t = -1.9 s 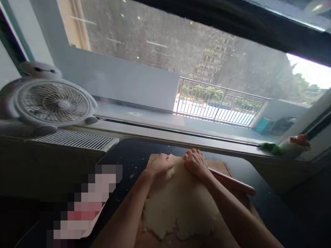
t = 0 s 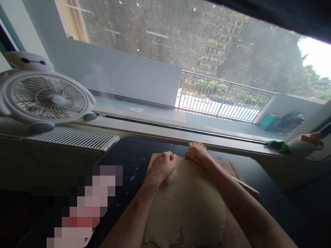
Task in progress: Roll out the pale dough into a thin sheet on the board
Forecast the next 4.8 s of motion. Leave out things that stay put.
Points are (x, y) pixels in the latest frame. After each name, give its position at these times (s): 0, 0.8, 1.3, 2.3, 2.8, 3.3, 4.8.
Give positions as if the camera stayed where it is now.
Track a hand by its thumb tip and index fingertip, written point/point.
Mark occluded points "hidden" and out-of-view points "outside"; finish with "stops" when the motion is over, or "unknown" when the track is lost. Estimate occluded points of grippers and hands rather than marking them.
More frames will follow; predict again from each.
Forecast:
pale dough sheet: (185, 201) (186, 203) (187, 205) (196, 206) stops
wooden rolling pin: (222, 174) (221, 177) (233, 185) (232, 177) (229, 174) (226, 175) (225, 174)
left hand: (176, 156)/(174, 162) (175, 156)/(173, 162) (176, 172)/(172, 171) (183, 163)/(179, 166) stops
right hand: (188, 152)/(189, 150) (191, 157)/(192, 157) (202, 157)/(204, 161) (199, 154)/(199, 156) (193, 160)/(194, 158) (192, 162)/(192, 162) (195, 151)/(197, 151)

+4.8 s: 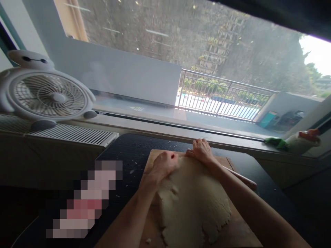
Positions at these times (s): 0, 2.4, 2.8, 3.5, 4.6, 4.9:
left hand: (178, 156)/(176, 163) (175, 158)/(174, 163) (177, 161)/(176, 162) (175, 164)/(175, 167) (178, 162)/(178, 166) (182, 160)/(181, 163)
right hand: (192, 147)/(194, 147) (188, 149)/(190, 149) (187, 144)/(191, 146) (188, 158)/(188, 157) (186, 151)/(190, 148) (191, 150)/(192, 155)

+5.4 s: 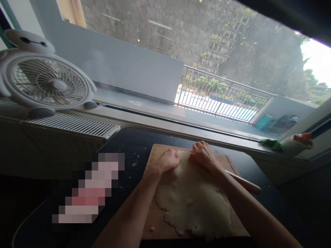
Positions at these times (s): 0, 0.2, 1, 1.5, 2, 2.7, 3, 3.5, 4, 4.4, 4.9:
pale dough sheet: (191, 196) (193, 201) (192, 200) (193, 193) (192, 191) (194, 192) (194, 192) (198, 201) stops
wooden rolling pin: (224, 173) (225, 180) (220, 177) (227, 173) (224, 168) (220, 163) (220, 164) (223, 167) (224, 170) (225, 172) (223, 165)
left hand: (179, 161)/(178, 165) (178, 164)/(178, 167) (180, 160)/(181, 164) (181, 151)/(180, 155) (178, 154)/(175, 160) (177, 155)/(176, 161) (178, 155)/(177, 159) (179, 162)/(178, 166) (180, 160)/(179, 162) (184, 158)/(179, 165) (189, 160)/(185, 161)
right hand: (194, 155)/(195, 156) (192, 155)/(190, 156) (185, 149)/(186, 148) (195, 153)/(198, 160) unknown

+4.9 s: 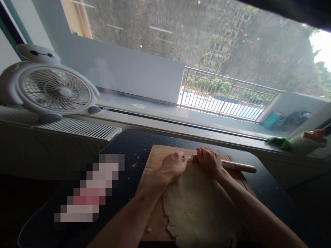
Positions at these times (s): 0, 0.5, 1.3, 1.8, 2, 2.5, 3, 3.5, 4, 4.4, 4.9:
pale dough sheet: (199, 201) (192, 198) (190, 198) (191, 197) (191, 197) (190, 196) (194, 188) (200, 201) stops
wooden rolling pin: (223, 164) (227, 174) (225, 176) (223, 169) (221, 171) (222, 167) (232, 168) (228, 175) (228, 175) (227, 175) (228, 178)
left hand: (187, 159)/(183, 161) (176, 154)/(174, 156) (176, 155)/(175, 157) (176, 155)/(175, 158) (176, 156)/(175, 158) (178, 157)/(175, 163) stops
right hand: (199, 148)/(200, 155) (196, 156)/(197, 162) (191, 150)/(190, 152) (189, 146)/(190, 148) (188, 146)/(188, 147) (199, 155)/(198, 161) (207, 160)/(206, 165) (196, 157)/(195, 155) (194, 154)/(194, 154) (195, 154)/(193, 153) (194, 152)/(192, 152)

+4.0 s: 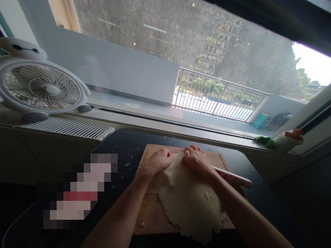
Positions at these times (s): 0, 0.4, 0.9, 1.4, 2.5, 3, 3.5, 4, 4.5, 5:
pale dough sheet: (190, 195) (190, 195) (189, 196) (191, 196) (184, 186) (184, 186) (184, 187) (185, 184) (190, 191) (189, 191)
wooden rolling pin: (217, 172) (216, 171) (217, 174) (221, 176) (216, 167) (219, 174) (217, 175) (222, 173) (213, 160) (216, 169)
left hand: (170, 156)/(169, 162) (170, 157)/(170, 161) (171, 157)/(170, 161) (178, 156)/(175, 158) (169, 155)/(168, 156) (169, 156)/(168, 157) (169, 156)/(168, 157) (168, 156)/(169, 157) (174, 160)/(169, 165) (173, 156)/(172, 157)
right hand: (187, 153)/(187, 152) (187, 152)/(186, 151) (186, 151)/(185, 151) (193, 159)/(194, 166) (188, 147)/(188, 150) (184, 150)/(185, 148) (182, 149)/(182, 150) (196, 162)/(198, 163) (198, 153)/(199, 157) (195, 150)/(197, 156)

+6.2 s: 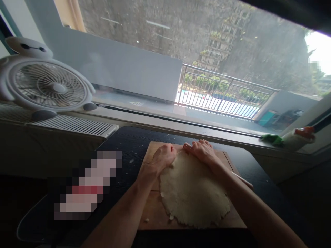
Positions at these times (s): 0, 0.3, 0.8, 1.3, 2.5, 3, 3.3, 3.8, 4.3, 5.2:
wooden rolling pin: (218, 165) (216, 171) (214, 164) hidden (211, 158) (213, 162) (213, 165) (215, 170) (224, 168) (224, 168)
left hand: (173, 149)/(173, 151) (173, 150)/(174, 152) (173, 150)/(174, 153) (173, 150)/(174, 153) (174, 151)/(174, 152) (176, 152)/(175, 153) (181, 153)/(180, 153) (183, 154)/(182, 156) (185, 154)/(185, 157) (192, 150)/(191, 151)

